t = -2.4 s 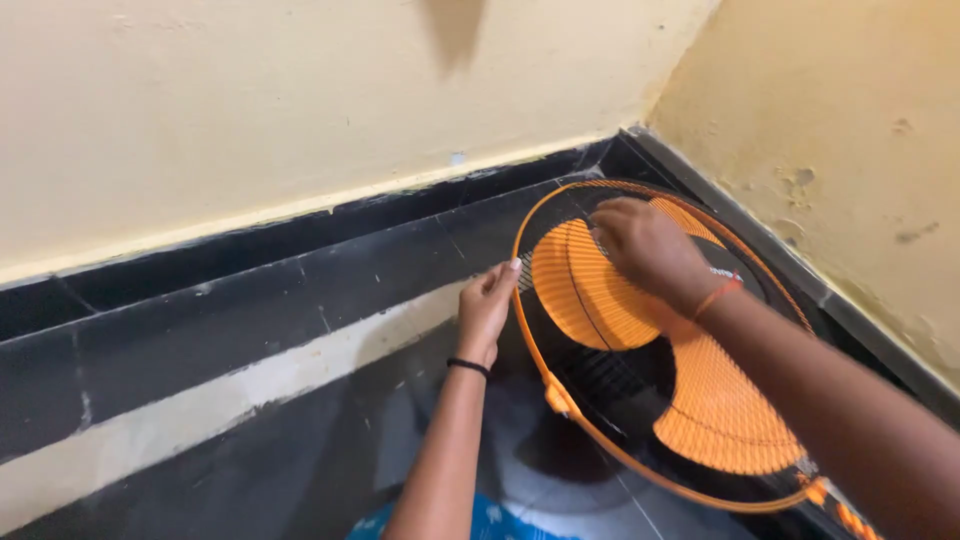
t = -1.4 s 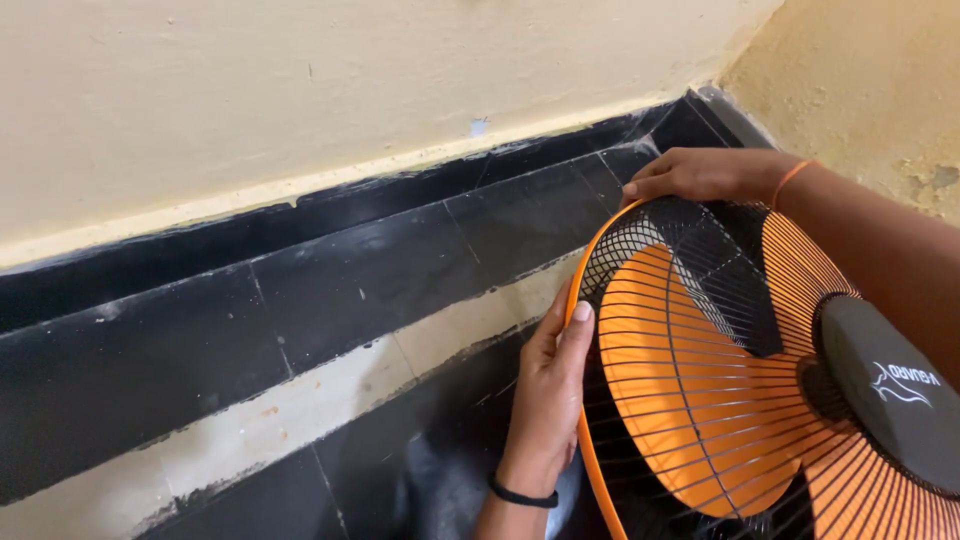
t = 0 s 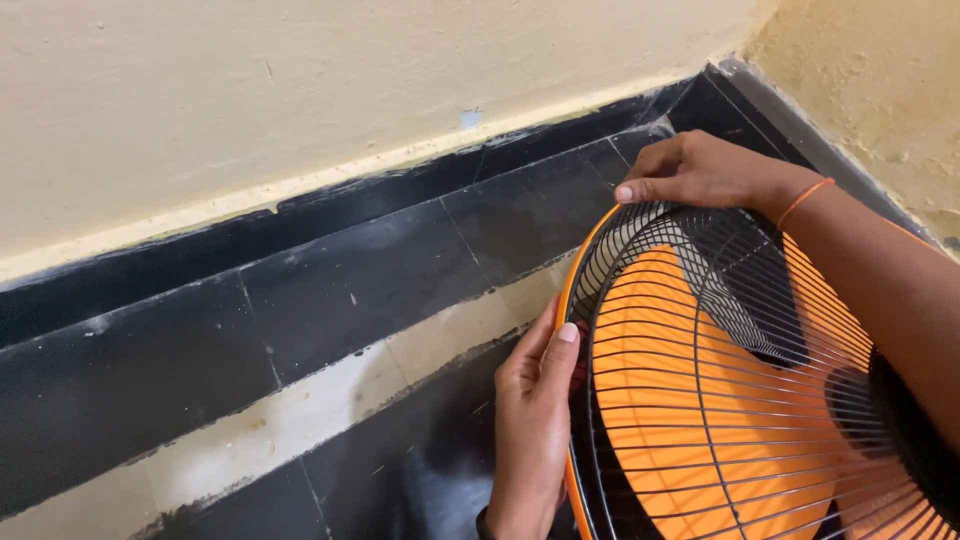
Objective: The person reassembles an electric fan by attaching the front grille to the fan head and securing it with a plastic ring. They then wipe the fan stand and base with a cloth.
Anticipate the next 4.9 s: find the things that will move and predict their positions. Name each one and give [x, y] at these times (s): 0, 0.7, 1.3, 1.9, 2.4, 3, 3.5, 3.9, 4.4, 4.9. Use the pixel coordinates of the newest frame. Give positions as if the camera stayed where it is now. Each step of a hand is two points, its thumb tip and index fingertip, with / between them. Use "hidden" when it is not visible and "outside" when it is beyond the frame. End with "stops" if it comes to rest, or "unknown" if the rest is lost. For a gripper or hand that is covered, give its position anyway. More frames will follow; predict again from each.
orange plastic ring: [787, 420] [824, 468] [823, 463] [719, 450] [691, 453] [715, 429] [706, 425] [702, 395] [692, 409] [698, 419]
black wire front grille with logo: [840, 413] [865, 437] [839, 426] [835, 434] stops
left hand: [569, 328]/[575, 291] [566, 318]/[576, 279] [552, 306]/[560, 267] [510, 303]/[531, 276] [483, 302]/[516, 305] [469, 302]/[507, 307] [457, 302]/[488, 302] [498, 208]/[532, 243] [490, 218]/[527, 257] [494, 214]/[530, 247]
right hand: [620, 199]/[626, 194] outside [933, 404]/outside outside/[913, 357] [919, 355]/[855, 350] outside/[950, 368] [957, 393]/[930, 363] outside/[937, 364] [959, 401]/[939, 363] outside

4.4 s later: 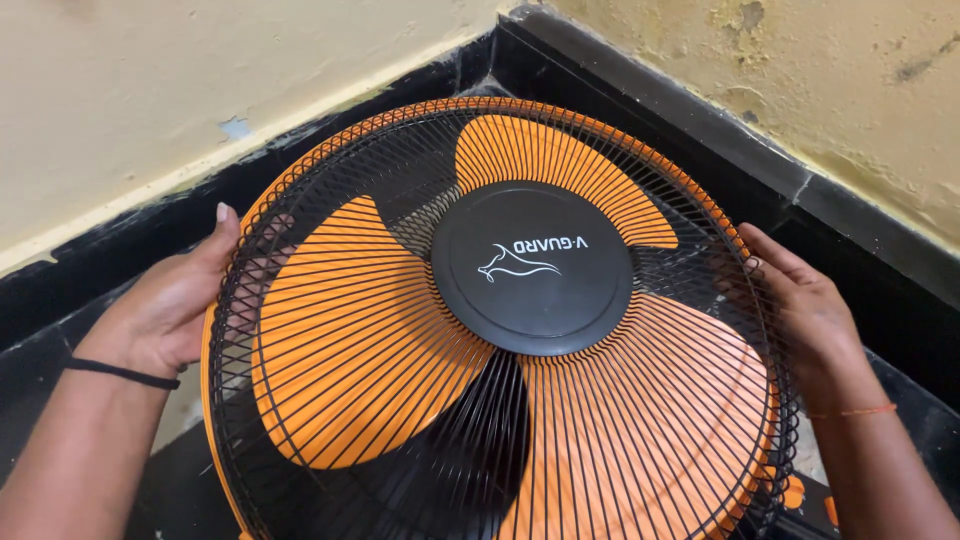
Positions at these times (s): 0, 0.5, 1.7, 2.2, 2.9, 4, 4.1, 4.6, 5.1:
orange plastic ring: [495, 337] [492, 344] [504, 352] [531, 347] [537, 343] [487, 352] [485, 350] [491, 325] [507, 332]
left hand: [230, 210]/[299, 238] [238, 206]/[297, 228] [257, 204]/[288, 228] [293, 212]/[326, 208] [303, 174]/[337, 214] [270, 178]/[295, 209] [269, 174]/[295, 203] [277, 163]/[297, 191] [280, 172]/[309, 198]
right hand: [757, 262]/[742, 232] [767, 267]/[750, 237] [788, 297]/[754, 269] [738, 214]/[732, 240] [718, 196]/[713, 194] [788, 341]/[748, 325] [786, 343]/[746, 328] [785, 354]/[768, 311] [805, 388]/[772, 323]

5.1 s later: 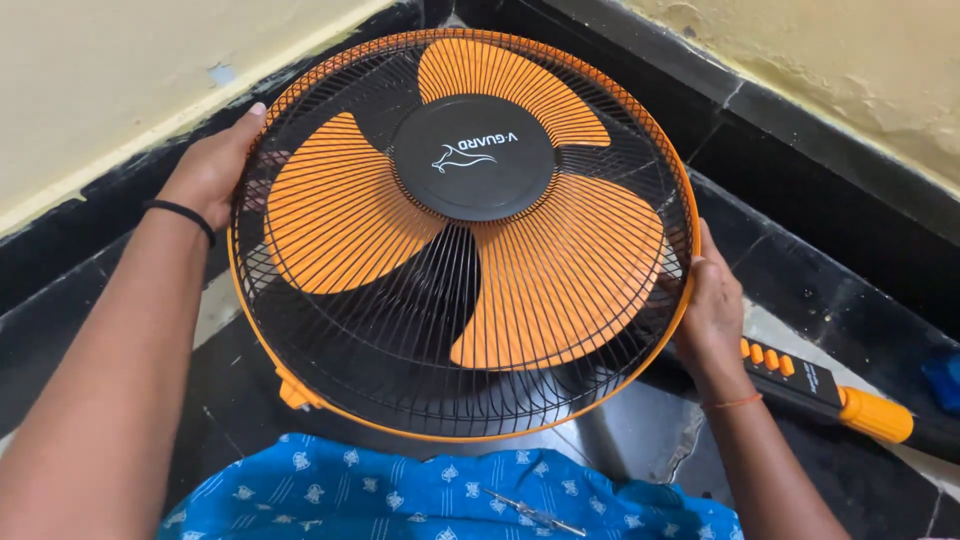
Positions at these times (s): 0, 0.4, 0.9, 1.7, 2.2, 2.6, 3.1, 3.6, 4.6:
orange plastic ring: [465, 235] [463, 239] [456, 233] [481, 226] [475, 231] [488, 231] stops
left hand: [260, 108]/[288, 134] [242, 122]/[278, 127] [248, 126]/[279, 147] [257, 142]/[274, 126] [238, 122]/[290, 143] [290, 134]/[298, 118] [291, 130]/[269, 123] [285, 129]/[260, 125] [282, 138]/[253, 123]
right hand: [703, 257]/[684, 211] [715, 259]/[708, 227] [699, 266]/[694, 219] [728, 234]/[722, 214] [713, 220]/[703, 196] [676, 196]/[678, 180] [680, 180]/[701, 169] [684, 180]/[709, 170] [692, 190]/[718, 176]

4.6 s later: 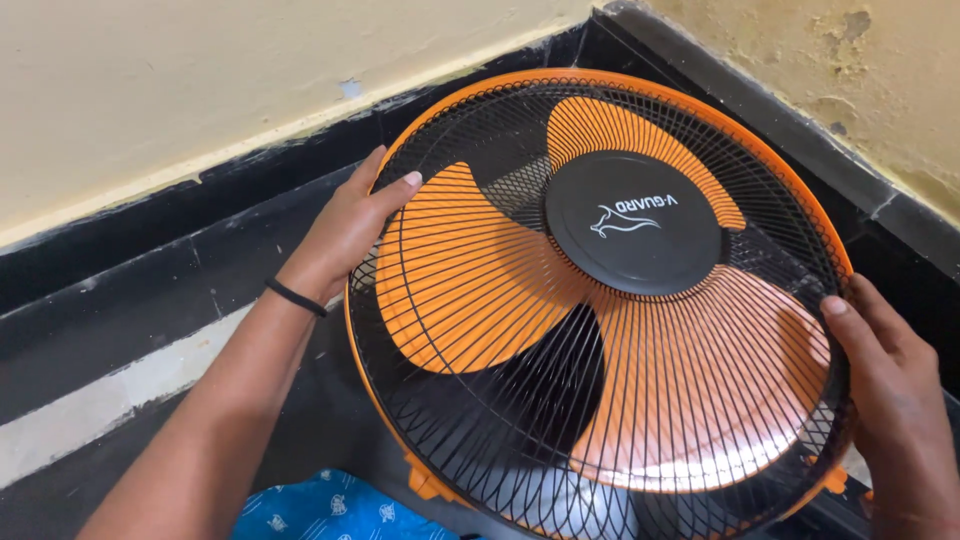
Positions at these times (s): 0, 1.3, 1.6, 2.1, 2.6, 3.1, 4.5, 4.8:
orange plastic ring: [600, 307] [550, 315] [546, 320] [552, 320] [539, 303] [560, 316] [585, 317] [579, 318]
left hand: [414, 176]/[383, 152] [346, 171]/[367, 179] [340, 173]/[362, 182] [351, 179]/[382, 173] [343, 178]/[371, 179] [351, 171]/[383, 179] [371, 147]/[388, 159] [366, 147]/[384, 160]
right hand: [837, 310]/[863, 297] [834, 295]/[830, 275] [826, 281]/[816, 255] [832, 287]/[831, 259] [803, 301]/[807, 268] [837, 298]/[826, 263] [833, 245]/[821, 243] [827, 248]/[811, 255]

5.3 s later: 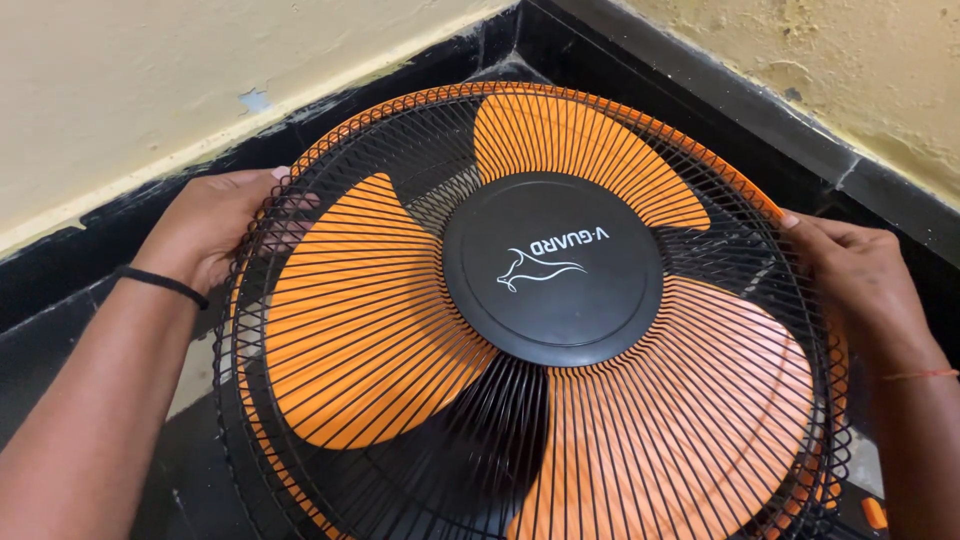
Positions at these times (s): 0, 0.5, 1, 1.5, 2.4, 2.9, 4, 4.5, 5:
orange plastic ring: [537, 333] [517, 332] [501, 332] [519, 314] [527, 289] [531, 312] [546, 304] [531, 313] [526, 324]
left hand: [281, 170]/[304, 183] [273, 169]/[296, 185] [271, 169]/[294, 179] [256, 157]/[301, 185] [288, 140]/[325, 175] [292, 143]/[329, 179] [292, 149]/[329, 179] [287, 163]/[306, 183] [288, 155]/[305, 182]
right hand: [788, 223]/[784, 230] [775, 221]/[769, 220] [765, 220]/[760, 214] [798, 229]/[761, 225] [793, 193]/[757, 221] [795, 202]/[765, 239] [804, 207]/[774, 233] [782, 216]/[768, 216] [771, 215]/[757, 216]

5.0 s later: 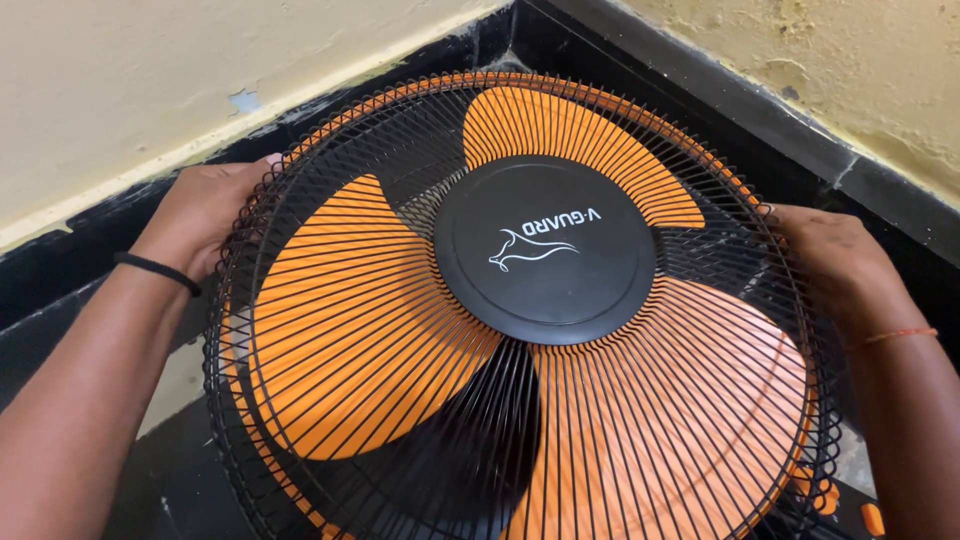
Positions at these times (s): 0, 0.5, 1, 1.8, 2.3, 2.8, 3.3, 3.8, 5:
orange plastic ring: [518, 327] [519, 327] [520, 325] [509, 281] [520, 245] [534, 234] [542, 273] [535, 253] [522, 286]
left hand: [275, 156]/[292, 183] [271, 164]/[292, 194] [231, 211]/[261, 255] [268, 243]/[295, 245] [302, 205]/[319, 208] [335, 190]/[346, 202] [372, 247]/[385, 242] [309, 215]/[325, 208] [295, 263]/[306, 230]
right hand: [767, 216]/[752, 217] [779, 210]/[759, 243] [774, 231]/[758, 236] [795, 329]/[753, 329] [758, 312]/[746, 315] [723, 354]/[717, 348] [731, 339]/[722, 339] [763, 330]/[735, 350] [752, 377]/[761, 340]

